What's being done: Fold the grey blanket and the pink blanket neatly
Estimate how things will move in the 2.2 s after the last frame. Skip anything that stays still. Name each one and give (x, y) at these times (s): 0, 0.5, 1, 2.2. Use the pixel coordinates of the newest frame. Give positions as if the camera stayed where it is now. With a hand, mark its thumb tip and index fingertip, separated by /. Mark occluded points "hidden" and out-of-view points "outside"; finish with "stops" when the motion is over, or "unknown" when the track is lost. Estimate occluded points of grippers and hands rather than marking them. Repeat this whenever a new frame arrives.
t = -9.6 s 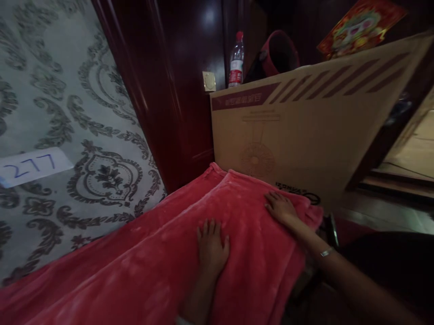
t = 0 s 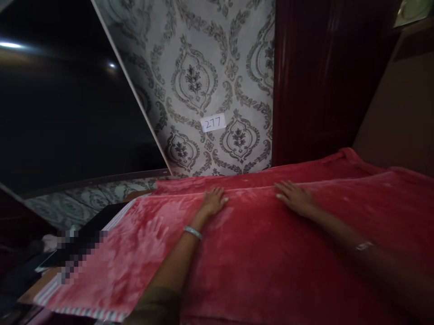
left hand: (225, 199)/(222, 191) (226, 202)/(222, 193) (226, 201)/(222, 192) (245, 228)/(237, 210)
right hand: (280, 194)/(277, 186) (273, 200)/(270, 191) (314, 202)/(312, 193) (263, 211)/(259, 200)

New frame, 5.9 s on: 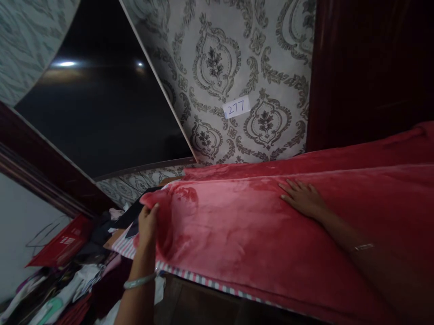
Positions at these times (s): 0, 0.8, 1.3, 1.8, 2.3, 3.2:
pink fleece blanket: (292, 230) (301, 233) (302, 233) (300, 230) (300, 234) (310, 232)
right hand: (281, 194)/(278, 184) (283, 192)/(278, 186) (259, 181)/(261, 186) (268, 182)/(266, 183) (258, 179)/(260, 179) (268, 178)/(269, 164)

